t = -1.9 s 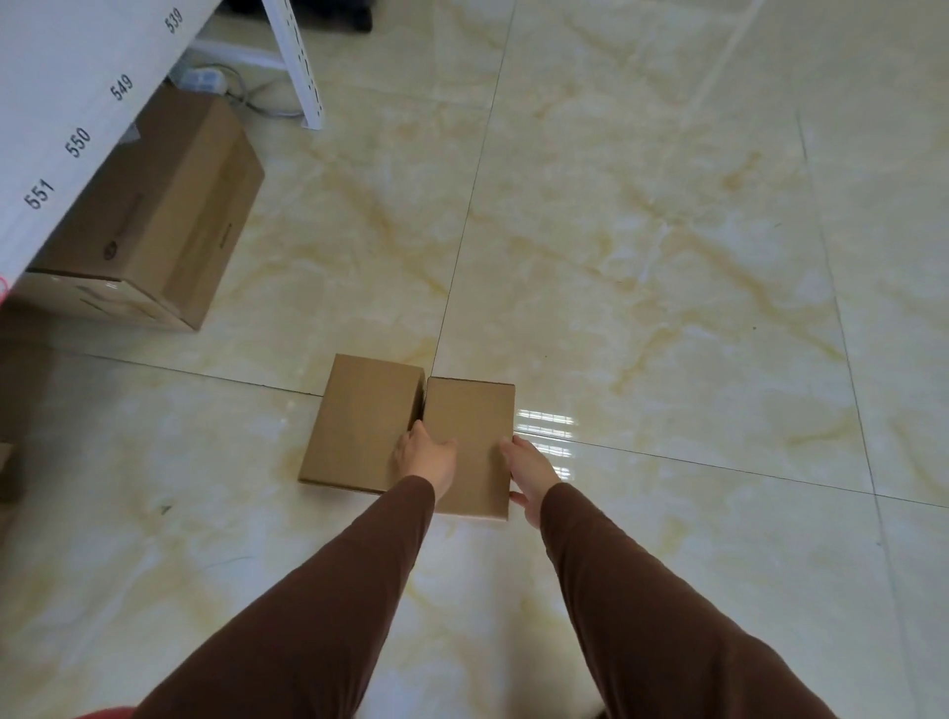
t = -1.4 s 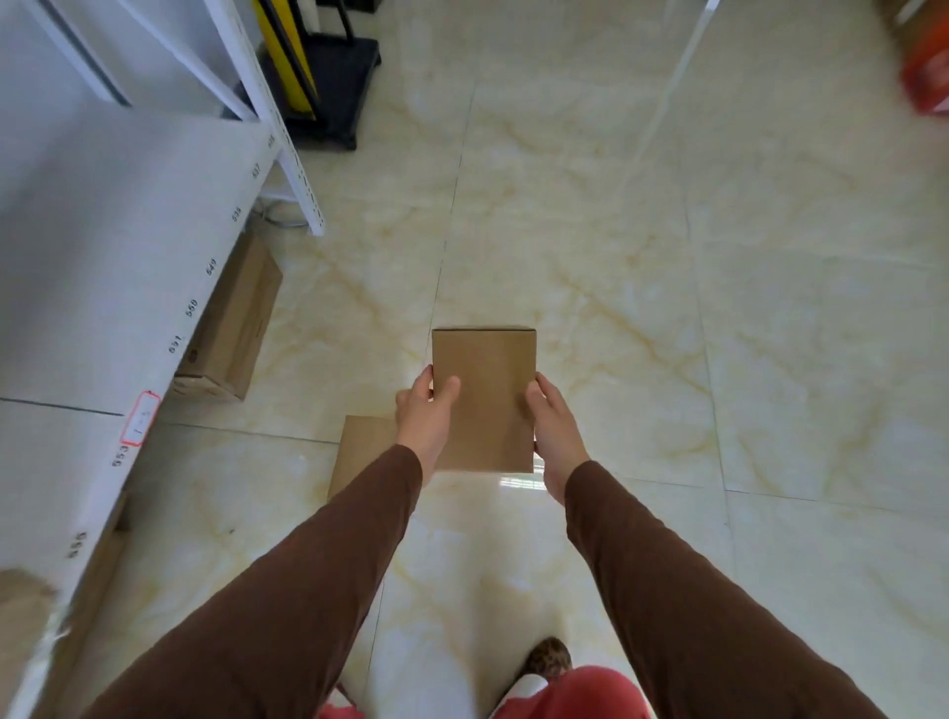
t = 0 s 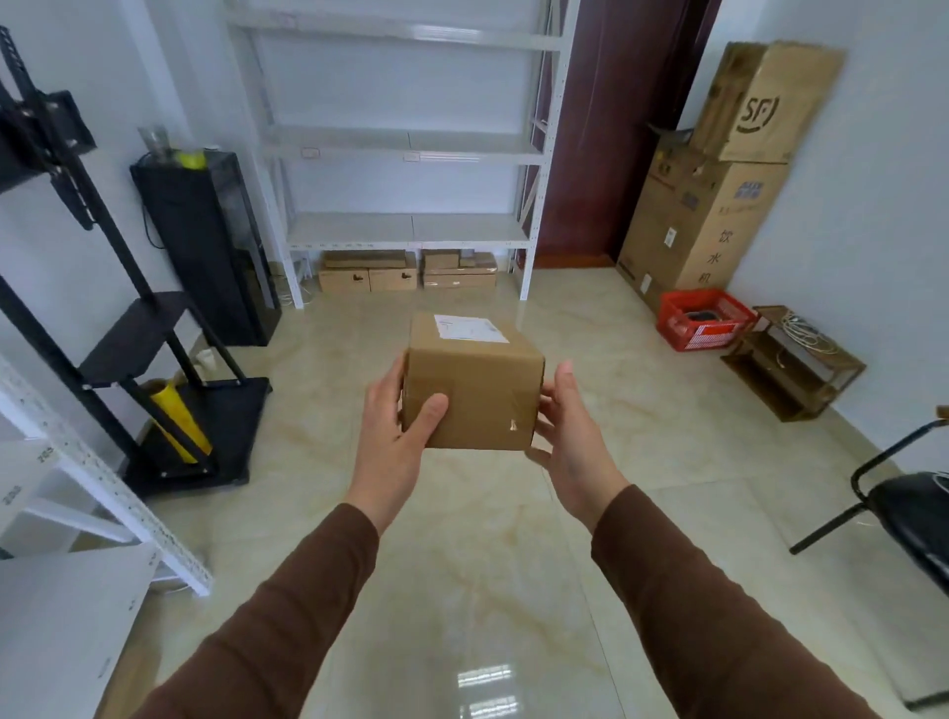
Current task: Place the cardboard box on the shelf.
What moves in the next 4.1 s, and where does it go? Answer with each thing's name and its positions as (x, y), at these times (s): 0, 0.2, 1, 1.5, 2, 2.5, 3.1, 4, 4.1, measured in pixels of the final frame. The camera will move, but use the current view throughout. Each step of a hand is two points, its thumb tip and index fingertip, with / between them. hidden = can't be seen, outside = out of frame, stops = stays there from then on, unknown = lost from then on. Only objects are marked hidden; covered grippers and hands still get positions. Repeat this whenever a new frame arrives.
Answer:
small brown cardboard box with shipping label: (473, 383) (469, 322) (363, 183) (373, 135) (343, 80) outside outside stops
left hand: (444, 391)/(416, 358) (473, 339)/(437, 288) (349, 185)/(343, 186) (361, 134)/(352, 134) (331, 87)/(325, 86) (289, 2)/outside outside outside outside
right hand: (564, 362)/(511, 377) (540, 314)/(504, 332) (401, 182)/(401, 190) (390, 142)/(395, 140) (360, 87)/(362, 92) (310, 6)/outside outside outside outside

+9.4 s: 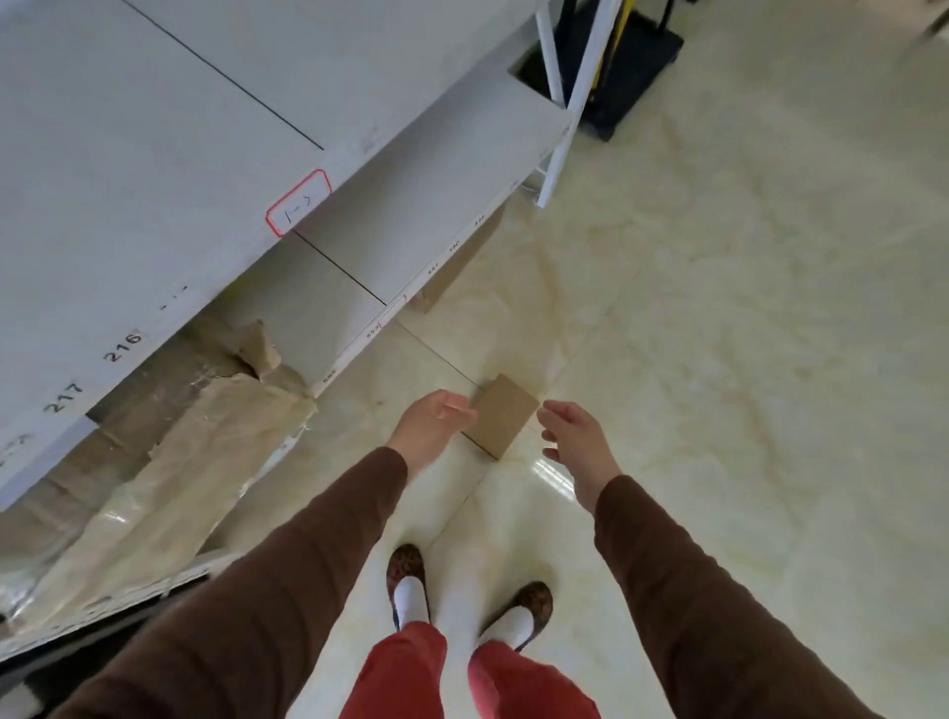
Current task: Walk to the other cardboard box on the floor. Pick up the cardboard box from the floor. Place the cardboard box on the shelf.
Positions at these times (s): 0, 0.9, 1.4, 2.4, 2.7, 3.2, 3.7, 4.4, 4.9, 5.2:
small brown cardboard box with shipping label: (498, 415) (498, 415) (523, 401) outside outside outside outside outside outside outside
left hand: (476, 415)/(472, 408) (480, 419)/(468, 404) (499, 409)/(497, 395) outside outside outside outside outside outside outside
right hand: (542, 413)/(540, 407) (511, 440)/(520, 436) (535, 426)/(543, 416) outside unknown

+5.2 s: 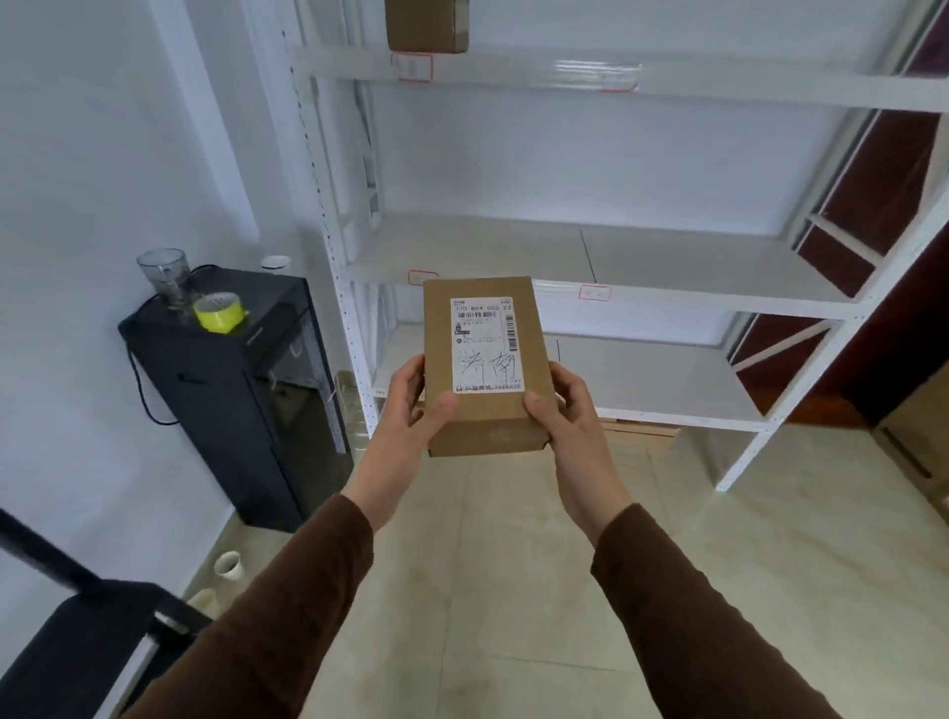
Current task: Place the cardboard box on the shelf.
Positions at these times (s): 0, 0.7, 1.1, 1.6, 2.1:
small brown cardboard box with shipping label: (485, 365) (437, 236) (445, 210) stops
left hand: (453, 390)/(429, 354) (416, 247)/(410, 238) (426, 217)/(423, 215) stops
right hand: (526, 392)/(542, 362) (454, 254)/(468, 244) (465, 213)/(468, 213) (465, 221)/(465, 219) (465, 225)/(463, 220)

